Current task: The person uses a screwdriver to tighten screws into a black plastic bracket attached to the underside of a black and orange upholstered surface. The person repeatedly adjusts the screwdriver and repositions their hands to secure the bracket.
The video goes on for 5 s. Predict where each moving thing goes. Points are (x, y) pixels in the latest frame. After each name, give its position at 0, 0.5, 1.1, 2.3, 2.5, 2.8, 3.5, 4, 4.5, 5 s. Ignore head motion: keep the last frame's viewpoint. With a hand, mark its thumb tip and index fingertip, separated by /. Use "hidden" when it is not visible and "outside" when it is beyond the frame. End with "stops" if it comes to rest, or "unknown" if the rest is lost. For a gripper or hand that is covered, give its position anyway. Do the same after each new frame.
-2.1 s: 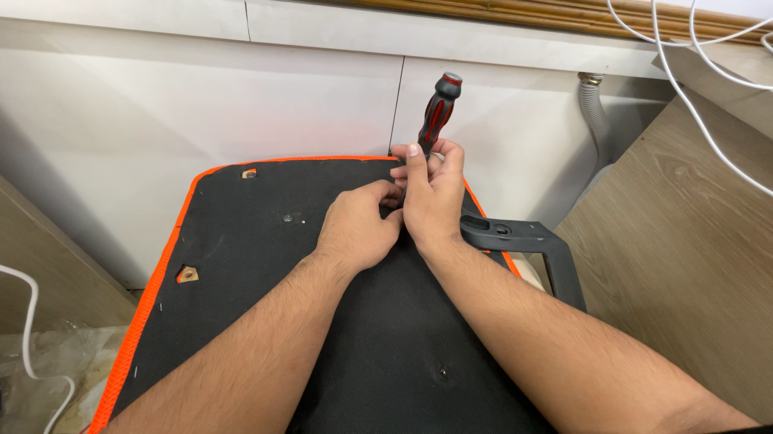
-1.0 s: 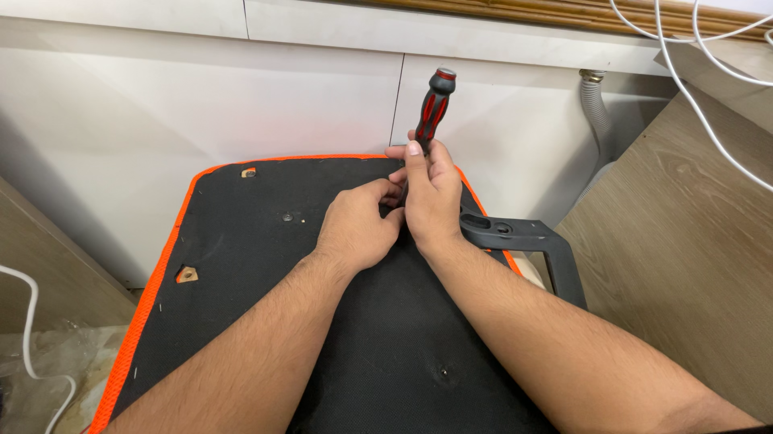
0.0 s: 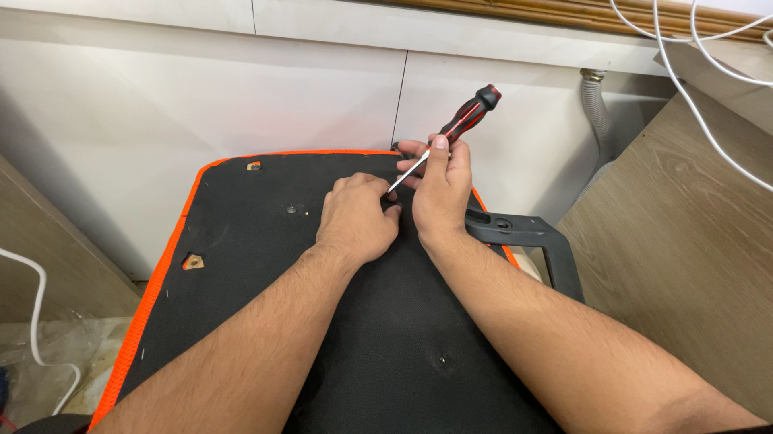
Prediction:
red and black screwdriver: (453, 130) (447, 127) (449, 120) (418, 109) (420, 109) (423, 112) (423, 117) (436, 117) (446, 110) (449, 110)
left hand: (395, 212)/(388, 199) (396, 210)/(390, 202) (411, 205)/(390, 191) (398, 208)/(374, 194) (395, 206)/(377, 190) (397, 198)/(371, 185) (391, 200)/(379, 180) (395, 199)/(379, 192) (396, 202)/(386, 193) (404, 200)/(379, 177)
right hand: (443, 138)/(426, 141) (434, 133)/(423, 140) (437, 127)/(426, 136) (409, 121)/(400, 127) (411, 122)/(402, 128) (412, 122)/(404, 130) (414, 126)/(404, 135) (426, 122)/(416, 130) (433, 118)/(426, 126) (437, 118)/(430, 126)

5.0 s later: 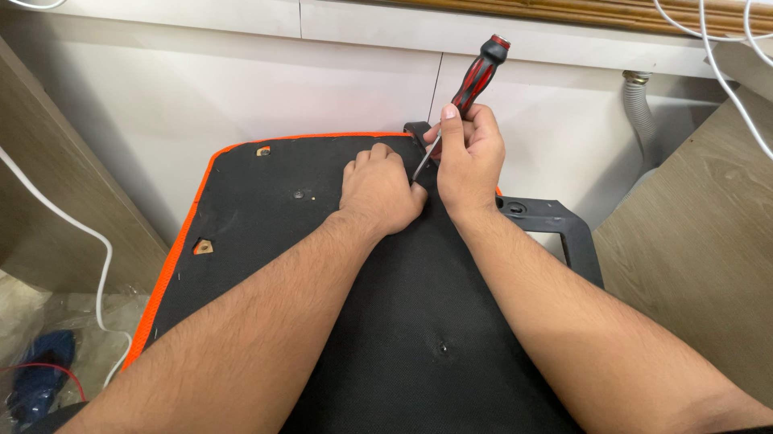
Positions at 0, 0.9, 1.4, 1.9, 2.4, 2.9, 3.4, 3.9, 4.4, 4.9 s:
left hand: (416, 192)/(394, 168) (414, 187)/(395, 175) (412, 190)/(396, 171) (413, 187)/(402, 176) (414, 187)/(395, 172) (417, 184)/(407, 177) (407, 188)/(401, 175) (415, 186)/(396, 173) (409, 189)/(402, 181) (413, 186)/(395, 177)

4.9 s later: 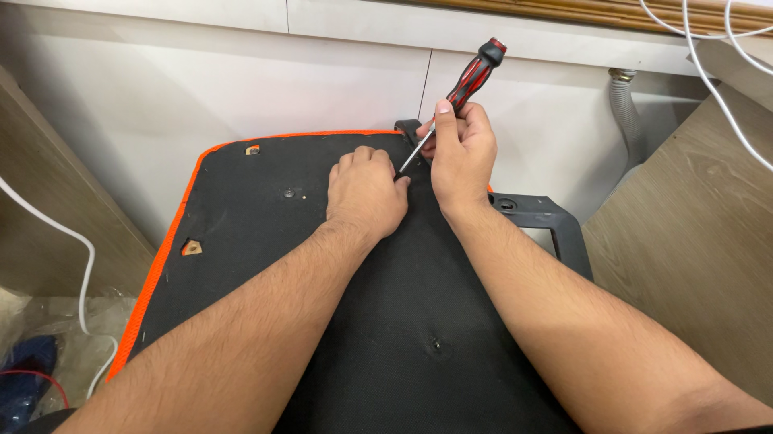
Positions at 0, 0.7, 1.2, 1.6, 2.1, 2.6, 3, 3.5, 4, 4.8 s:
red and black screwdriver: (457, 99) (434, 103) (430, 103) (429, 102) (430, 106) (430, 112) (425, 116) (469, 105) (499, 117) (497, 117)
left hand: (405, 184)/(386, 175) (405, 183)/(389, 177) (393, 192)/(393, 179) (393, 190)/(393, 180) (389, 190)/(393, 179) (409, 170)/(407, 171) (408, 173)/(396, 175) (400, 189)/(401, 175) (391, 189)/(396, 175) (392, 193)/(397, 179)
right hand: (444, 101)/(437, 114) (419, 111)/(430, 101) (418, 115)/(421, 97) (417, 116)/(422, 101) (420, 117)/(420, 99) (416, 117)/(406, 107) (400, 126)/(419, 101) (449, 97)/(454, 79) (535, 84)/(489, 106) (553, 66)/(505, 85)

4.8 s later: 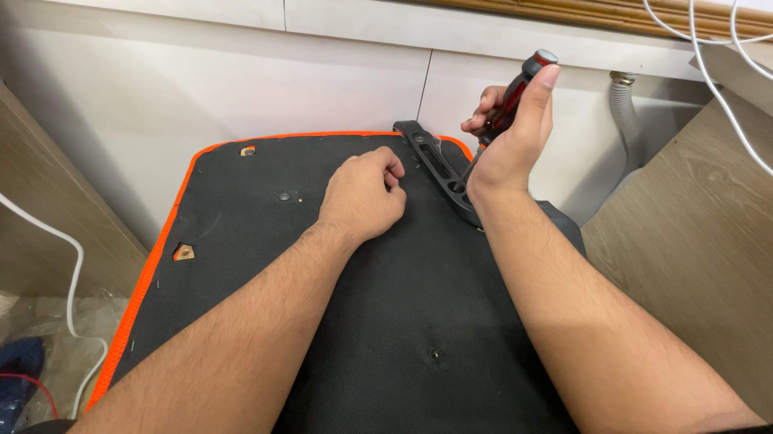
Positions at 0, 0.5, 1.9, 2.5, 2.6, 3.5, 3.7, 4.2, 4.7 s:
red and black screwdriver: (500, 119) (506, 120) (465, 132) (467, 118) (470, 116) stops
left hand: (392, 194)/(397, 180) (391, 192)/(396, 179) (386, 192)/(397, 181) (393, 190)/(396, 182) (397, 190)/(398, 184) (399, 190)/(389, 203) (406, 188)/(399, 184) (397, 185)/(402, 182) (396, 194)/(389, 191)
right hand: (559, 70)/(508, 88) (581, 80)/(512, 102) (487, 87)/(477, 102) (454, 99)/(451, 109) (457, 97)/(453, 109) (469, 93)/(457, 111) stops

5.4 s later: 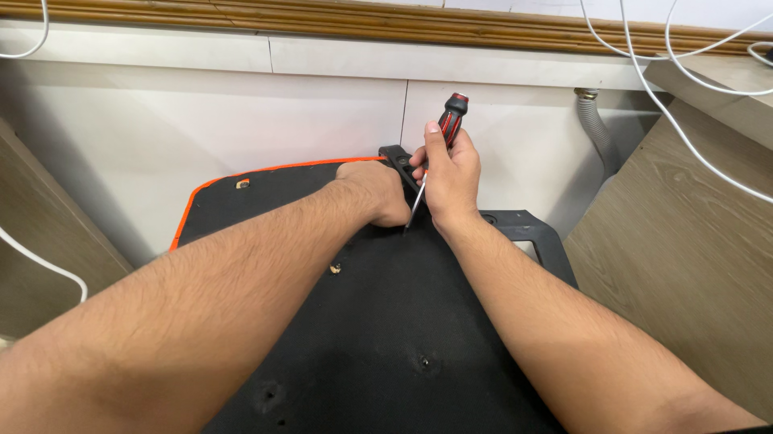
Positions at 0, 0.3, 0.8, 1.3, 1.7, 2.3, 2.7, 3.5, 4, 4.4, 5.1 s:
red and black screwdriver: (443, 140) (452, 138) (459, 141) (441, 130) (432, 129) (383, 151) (355, 154) (386, 163) (400, 159) (404, 159) (389, 161)
dark metal screw: (346, 239) (346, 239) (346, 239) (346, 239) (346, 239) (346, 239) (346, 239) (346, 239) (350, 234) (341, 236) (329, 212)
left hand: (387, 214)/(379, 216) (386, 216)/(381, 213) (389, 213)/(375, 212) (376, 221)/(365, 202) (375, 224)/(364, 202) (317, 183)/(314, 182) (272, 211)/(283, 202) (359, 246)/(344, 231) (338, 237)/(346, 227) (331, 222)/(331, 208) (333, 210)/(330, 199)
right hand: (432, 123)/(427, 141) (447, 120)/(435, 136) (459, 118)/(464, 122) (436, 112)/(441, 116) (422, 115)/(429, 115) (373, 134)/(375, 134) (341, 134)/(341, 138) (390, 137)/(387, 144) (405, 133)/(402, 139) (408, 131)/(403, 139) (384, 142)/(384, 134)

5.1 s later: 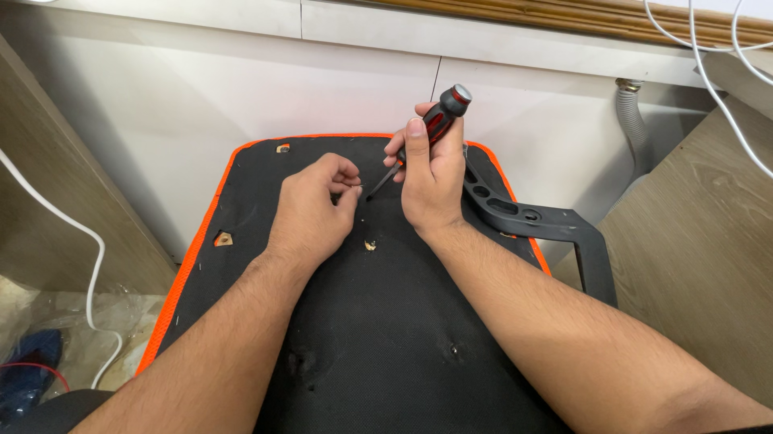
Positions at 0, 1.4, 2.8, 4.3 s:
right hand: (417, 120)/(416, 111) (436, 115)/(432, 119) (425, 118)/(420, 117) (430, 115)/(424, 123)

